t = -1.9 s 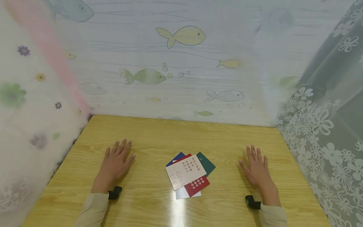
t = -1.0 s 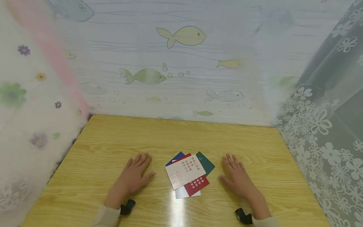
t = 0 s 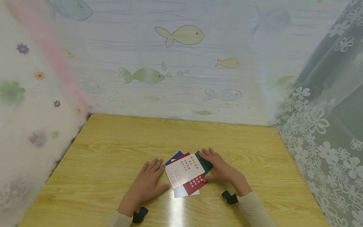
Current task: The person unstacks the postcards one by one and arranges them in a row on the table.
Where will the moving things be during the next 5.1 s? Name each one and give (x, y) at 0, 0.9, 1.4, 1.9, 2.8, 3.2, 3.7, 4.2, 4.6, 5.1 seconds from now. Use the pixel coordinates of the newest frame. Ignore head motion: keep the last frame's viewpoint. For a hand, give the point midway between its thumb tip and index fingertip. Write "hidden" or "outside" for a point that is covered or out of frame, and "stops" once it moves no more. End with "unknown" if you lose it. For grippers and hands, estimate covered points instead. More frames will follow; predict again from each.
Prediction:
pale pink postcard: (185, 171) (185, 175) (184, 177) (183, 178) (183, 173) (180, 169) (177, 162) (174, 158) (171, 155) (169, 149)
left hand: (166, 175) (167, 177) (167, 178) (167, 178) (165, 173) (163, 168) (160, 161) (157, 158) (155, 155) (153, 150)
right hand: (199, 166) (197, 171) (197, 175) (197, 176) (199, 172) (196, 168) (192, 162) (189, 158) (186, 155) (183, 149)

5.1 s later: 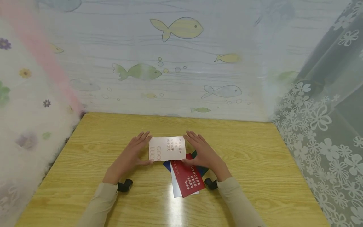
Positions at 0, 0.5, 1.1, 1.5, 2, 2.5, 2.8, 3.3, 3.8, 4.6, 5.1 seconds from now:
pale pink postcard: (167, 148) (165, 143) (164, 137) (163, 133) stops
left hand: (151, 149) (149, 144) (149, 136) unknown
right hand: (182, 148) (179, 143) (177, 137) (176, 133) (174, 131) (173, 130) (173, 131) (173, 130) (173, 131) (173, 135) (181, 162)

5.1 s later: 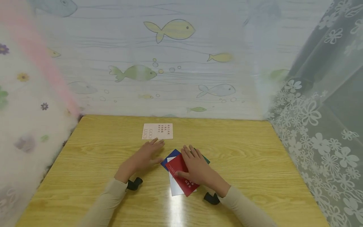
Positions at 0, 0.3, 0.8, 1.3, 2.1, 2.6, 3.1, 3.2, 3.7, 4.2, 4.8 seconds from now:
red postcard: (184, 173) (184, 173) (183, 176) (180, 179) (179, 179) (180, 180) (180, 180) (180, 180) (182, 175) (188, 169) (191, 150)
left hand: (163, 151) (170, 167) (168, 187) (165, 185) (164, 176) (163, 177) (161, 179) (161, 178) (163, 174) (170, 168) (175, 148)
right hand: (178, 160) (186, 175) (194, 179) (197, 178) (195, 179) (194, 181) (194, 180) (194, 179) (197, 176) (203, 170) (205, 152)

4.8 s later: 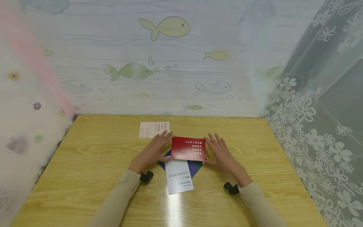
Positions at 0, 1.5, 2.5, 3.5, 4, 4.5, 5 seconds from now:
red postcard: (188, 149) (185, 129) stops
left hand: (172, 147) (170, 129) (169, 129) (168, 129) (168, 130) (168, 131) (171, 142)
right hand: (203, 150) (196, 128) (195, 129) unknown

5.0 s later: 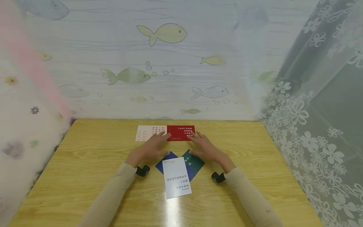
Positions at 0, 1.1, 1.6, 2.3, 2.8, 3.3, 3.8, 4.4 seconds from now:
left hand: (168, 144) (164, 181) (166, 197) (160, 176) (161, 178) (162, 177) (162, 176) (161, 173)
right hand: (187, 145) (179, 200) (187, 189) (193, 178) (193, 178) (193, 179) (195, 177) (193, 174)

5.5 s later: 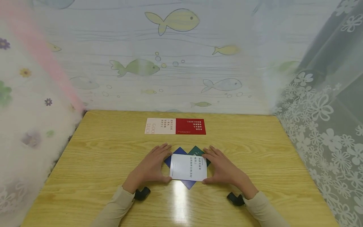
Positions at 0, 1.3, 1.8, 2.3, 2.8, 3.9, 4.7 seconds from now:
white postcard: (188, 167) (194, 159) (203, 155) (210, 151) (216, 145) (220, 127) (220, 126)
right hand: (201, 169) (208, 160) (218, 157) (225, 153) (230, 147) (232, 128) (231, 126)

